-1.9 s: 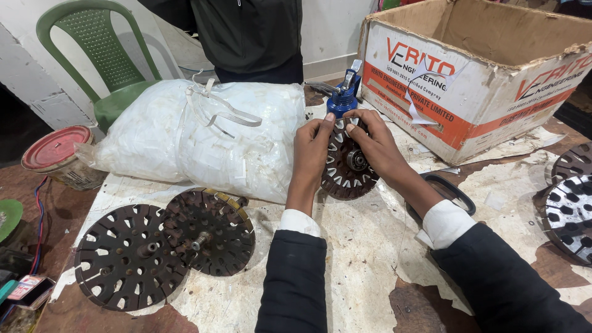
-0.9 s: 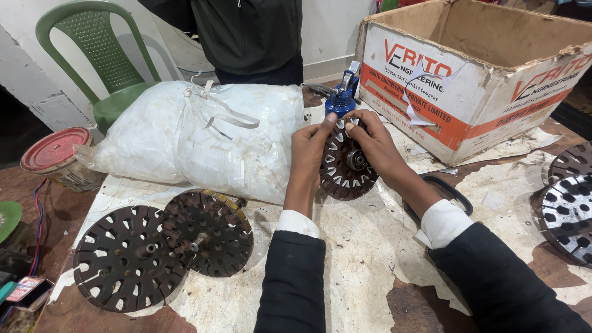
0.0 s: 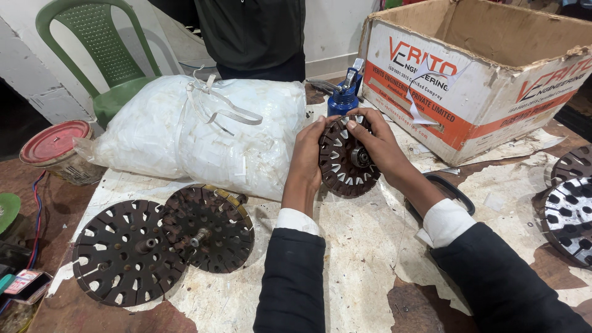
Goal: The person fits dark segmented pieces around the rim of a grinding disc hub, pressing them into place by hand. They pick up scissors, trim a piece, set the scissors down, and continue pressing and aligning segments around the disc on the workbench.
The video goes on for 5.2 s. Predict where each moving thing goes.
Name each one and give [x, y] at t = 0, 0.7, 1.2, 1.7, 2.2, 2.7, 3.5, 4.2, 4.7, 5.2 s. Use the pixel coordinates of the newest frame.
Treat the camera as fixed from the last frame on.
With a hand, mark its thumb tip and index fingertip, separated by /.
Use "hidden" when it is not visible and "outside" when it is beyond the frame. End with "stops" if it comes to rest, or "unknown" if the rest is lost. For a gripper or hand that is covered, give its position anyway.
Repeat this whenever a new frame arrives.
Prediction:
dark slotted metal disc with white inserts: [349, 159] [350, 159] [349, 162] [349, 163] [349, 164] [348, 164] [351, 162] [352, 161] [360, 160] [363, 163]
left hand: [320, 117]/[339, 119] [324, 120]/[337, 119] [326, 126]/[333, 125] [328, 126]/[333, 125] [331, 125]/[338, 124] [330, 125]/[336, 125] [331, 124]/[341, 121] [320, 118]/[345, 124] [350, 136]/[354, 122] [350, 135]/[355, 128]
right hand: [350, 124]/[347, 116] [349, 124]/[346, 118] [346, 130]/[341, 123] [347, 133]/[355, 116] [347, 133]/[355, 127] [345, 134]/[354, 128] [369, 124]/[362, 117] [366, 122]/[353, 119] [369, 116]/[357, 117] [370, 115]/[360, 122]

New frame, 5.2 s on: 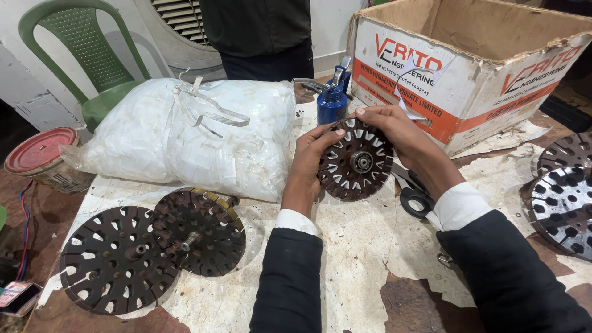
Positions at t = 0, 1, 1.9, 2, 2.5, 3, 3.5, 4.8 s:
dark slotted metal disc with white inserts: [355, 160] [357, 162] [367, 157] [366, 158] [366, 159] [360, 163] stops
left hand: [341, 132]/[346, 126] [344, 133]/[348, 128] [341, 113]/[361, 116] [342, 114]/[361, 116] [343, 119]/[354, 121] [345, 125]/[350, 121] [342, 125]/[346, 124] [344, 126]/[351, 125]
right hand: [360, 112]/[350, 119] [362, 109]/[354, 123] [374, 110]/[378, 113] [370, 117]/[377, 118] [368, 120]/[373, 121] [362, 126]/[368, 126] [355, 125]/[369, 124] [360, 123]/[361, 123]

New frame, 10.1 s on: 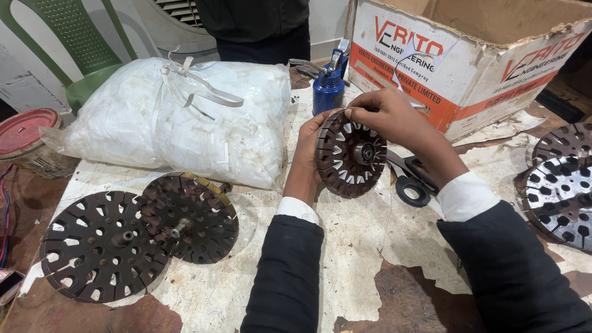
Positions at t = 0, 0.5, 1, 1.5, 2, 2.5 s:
right hand: [350, 114]/[350, 112] [350, 111]/[348, 110] [352, 111]/[351, 109] [357, 111]/[350, 111] [354, 117]/[347, 113] [373, 128]/[374, 134]

